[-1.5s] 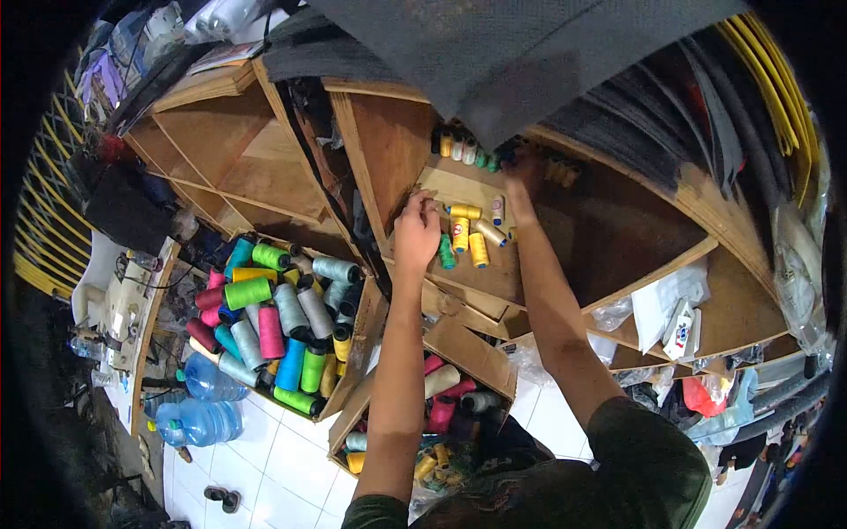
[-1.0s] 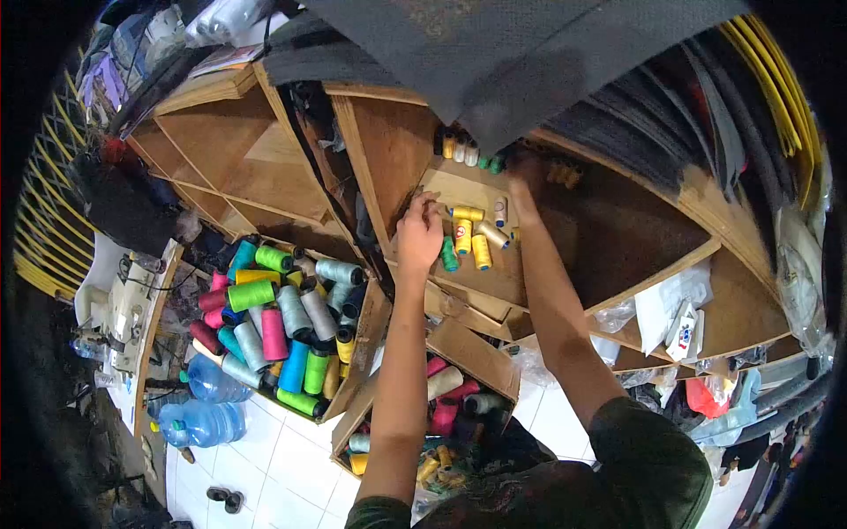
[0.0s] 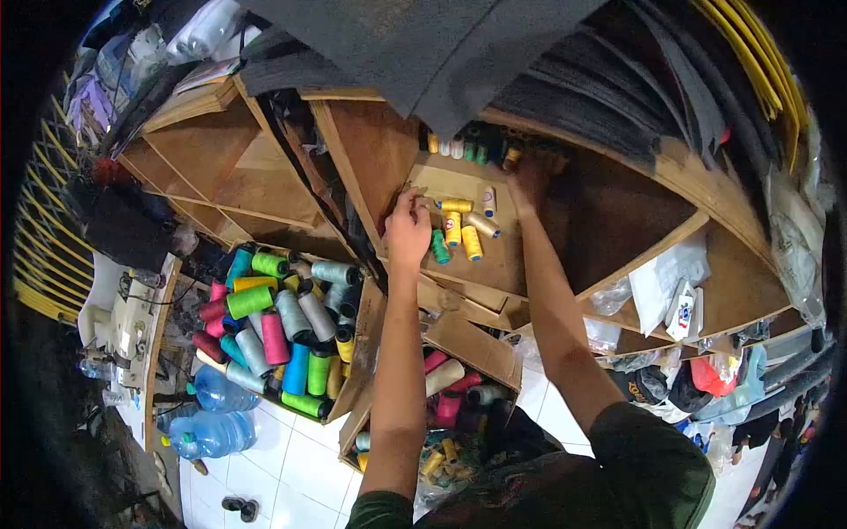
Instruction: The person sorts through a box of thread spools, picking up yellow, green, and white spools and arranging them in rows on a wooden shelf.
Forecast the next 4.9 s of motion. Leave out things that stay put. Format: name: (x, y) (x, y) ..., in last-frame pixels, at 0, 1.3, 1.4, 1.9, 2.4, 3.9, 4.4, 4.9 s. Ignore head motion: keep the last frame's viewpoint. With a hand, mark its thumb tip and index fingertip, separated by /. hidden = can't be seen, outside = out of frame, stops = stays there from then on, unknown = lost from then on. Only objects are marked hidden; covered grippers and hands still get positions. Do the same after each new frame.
white thread spool: (490, 201) (518, 161) stops
beige thread spool: (483, 225) (483, 225) (483, 225) (483, 225) (507, 192) (527, 162) stops
yellow thread spool: (457, 205) (457, 205) (457, 205) (457, 205) (457, 205) (526, 183) (533, 174) (540, 165)
green thread spool: (439, 246) (439, 246) (439, 246) (439, 246) (439, 246) (441, 240) (461, 198) (503, 183)
left hand: (418, 206)/(414, 191) (418, 204)/(414, 190) (417, 204)/(413, 190) (417, 203)/(415, 189) (418, 204)/(416, 191) (448, 246)/(432, 240) (467, 203)/(450, 182) (507, 194)/(492, 169)
right hand: (509, 158)/(520, 151) (513, 161)/(520, 163) (513, 156)/(519, 156) (509, 159)/(522, 159) (503, 199)/(507, 199) (521, 188)/(528, 185) (527, 166)/(538, 164) (502, 206)/(507, 194)

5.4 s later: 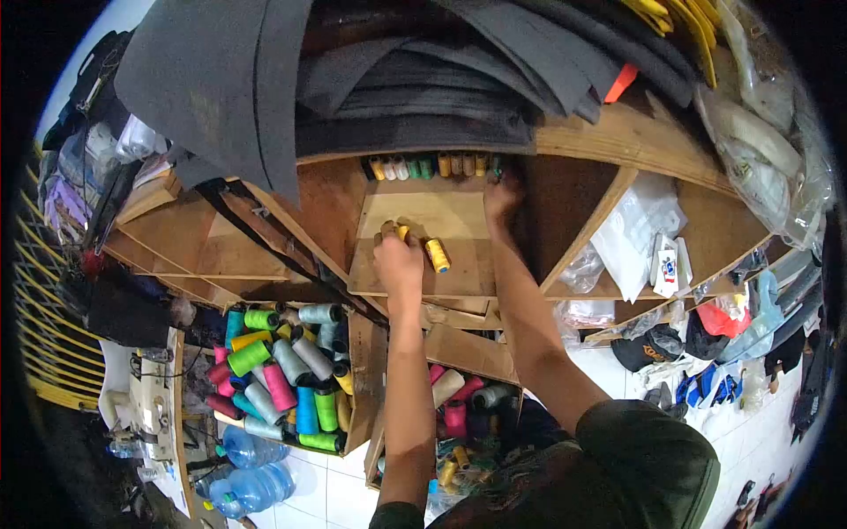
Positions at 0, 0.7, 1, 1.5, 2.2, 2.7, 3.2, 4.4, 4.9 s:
yellow thread spool with label: (402, 234) (441, 211) (501, 179) (504, 162) (505, 165) (505, 165) hidden hidden hidden
yellow thread spool: (437, 255) (437, 255) (429, 249) (416, 238) (408, 236) (434, 233) (510, 177) hidden hidden
left hand: (411, 235)/(394, 232) (443, 218)/(432, 204) (449, 245)/(429, 226) (427, 241)/(405, 227) (415, 239)/(404, 230) (436, 240)/(427, 223) (504, 174)/(500, 173) (517, 176)/(510, 158) (511, 173)/(508, 164)
right hand: (492, 170)/(500, 168) (455, 214)/(455, 208) (498, 178)/(504, 175) (491, 169)/(505, 161) (488, 182)/(501, 173) (438, 242)/(447, 227) (472, 239)/(484, 231) (468, 240)/(483, 226) (470, 236)/(482, 224)

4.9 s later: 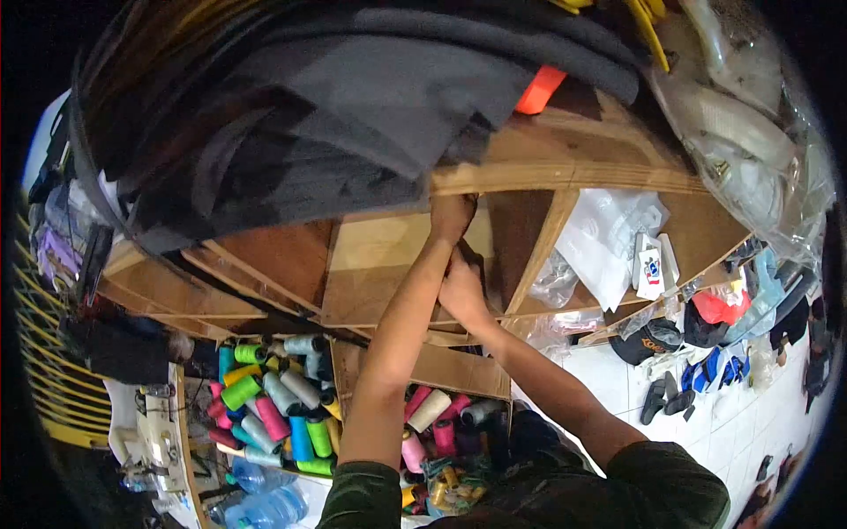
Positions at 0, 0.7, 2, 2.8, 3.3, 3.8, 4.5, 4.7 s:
clear plastic bag of small spools: (454, 488) (454, 488) (454, 463) (453, 487) (457, 484) (459, 484) (440, 488) (442, 489)
left hand: (472, 190)/(469, 180) outside (474, 523)/(464, 520) (455, 516)/(450, 514) (453, 508)/(447, 505) (447, 500)/(443, 495) outside outside
right hand: (432, 262)/(445, 247) (412, 349)/(400, 343) (456, 497)/(429, 492) unknown

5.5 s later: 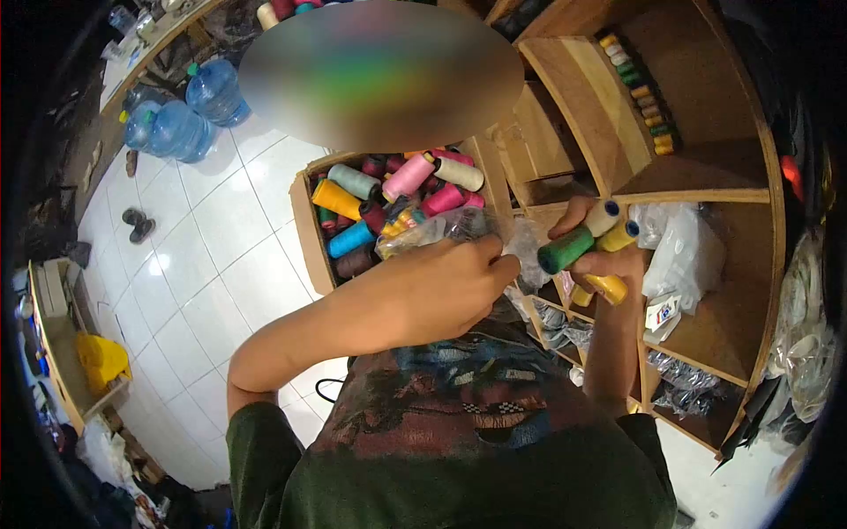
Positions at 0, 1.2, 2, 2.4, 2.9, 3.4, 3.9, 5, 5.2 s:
clear plastic bag of small spools: (423, 231) (414, 240) (409, 238) (409, 239) (405, 239) (404, 242) (398, 244) (384, 261) (385, 260)
bunch of yellow, green and beige spools: (596, 249) (579, 247) (561, 250) (558, 248) (549, 249) (545, 243) (544, 242) (527, 245) (528, 246)
left hand: (481, 300)/(492, 281) (426, 269)/(439, 261) (420, 273)/(427, 264) (422, 272)/(434, 258) (427, 275)/(445, 254) (414, 282)/(439, 257) (407, 279)/(435, 260) (411, 285)/(447, 272) (409, 279)/(444, 266)
right hand: (577, 271)/(557, 229) (577, 235)/(567, 215) (557, 237)/(546, 219) (555, 234)/(546, 218) (549, 240)/(535, 224) (544, 232)/(532, 219) (548, 235)/(535, 221) (523, 234)/(514, 229) (529, 243)/(516, 229)

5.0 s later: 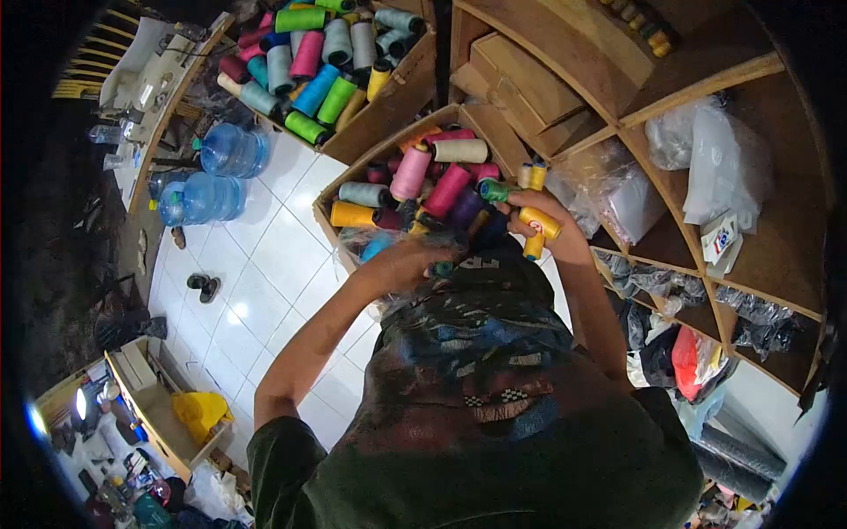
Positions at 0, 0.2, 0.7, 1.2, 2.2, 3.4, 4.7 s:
clear plastic bag of small spools: (404, 262) (403, 260) (414, 259) (419, 246) (418, 260) stops
bunch of yellow, green and beige spools: (528, 208) (532, 207) (534, 202) (536, 204) (528, 187) outside outside
bunch of green, yellow and orange spools: (438, 268) (438, 260) (432, 265) (435, 263) (355, 164) outside hidden
left hand: (430, 279)/(462, 257) (427, 274)/(457, 252) (414, 275)/(437, 253) (419, 269)/(440, 253) (373, 205)/(357, 144) (560, 8)/outside outside
right hand: (519, 198)/(509, 194) (532, 204)/(512, 194) (535, 201)/(514, 193) (533, 194)/(515, 192) (529, 181)/(511, 183) (567, 17)/(592, 3) outside

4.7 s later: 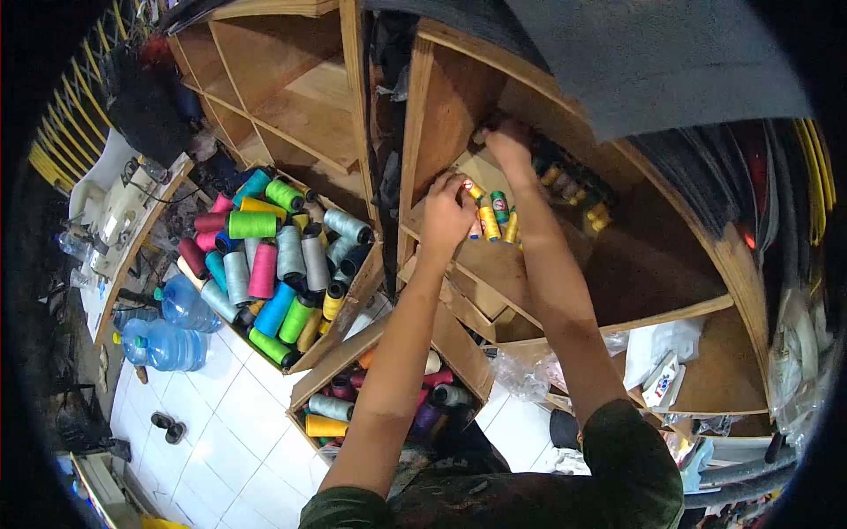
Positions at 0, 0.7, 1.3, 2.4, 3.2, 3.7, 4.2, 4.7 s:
yellow thread spool with label: (472, 189) (466, 185) (489, 144) stops
green thread spool with label: (499, 205) (499, 205) (499, 205) (500, 155) stops
pale orange thread spool: (475, 227) (475, 227) (475, 227) (472, 219) (470, 213) (495, 179) (513, 158) (514, 158)
yellow thread spool: (490, 224) (490, 224) (490, 224) (490, 224) (490, 224) (495, 225) (491, 224) (498, 193)
left hand: (466, 191)/(463, 175) (452, 193)/(451, 170) (452, 189)/(449, 169) (483, 231)/(487, 187) (474, 229)/(473, 173) (496, 208)/(477, 142) (488, 245)/(489, 190) (493, 221)/(494, 159)
right hand: (480, 126)/(493, 117) (466, 185)/(478, 176) (487, 146)/(497, 151) (502, 147)/(514, 161) (502, 153)/(509, 149) (499, 185)/(498, 186) (509, 155)/(516, 165) (497, 203)/(501, 206)

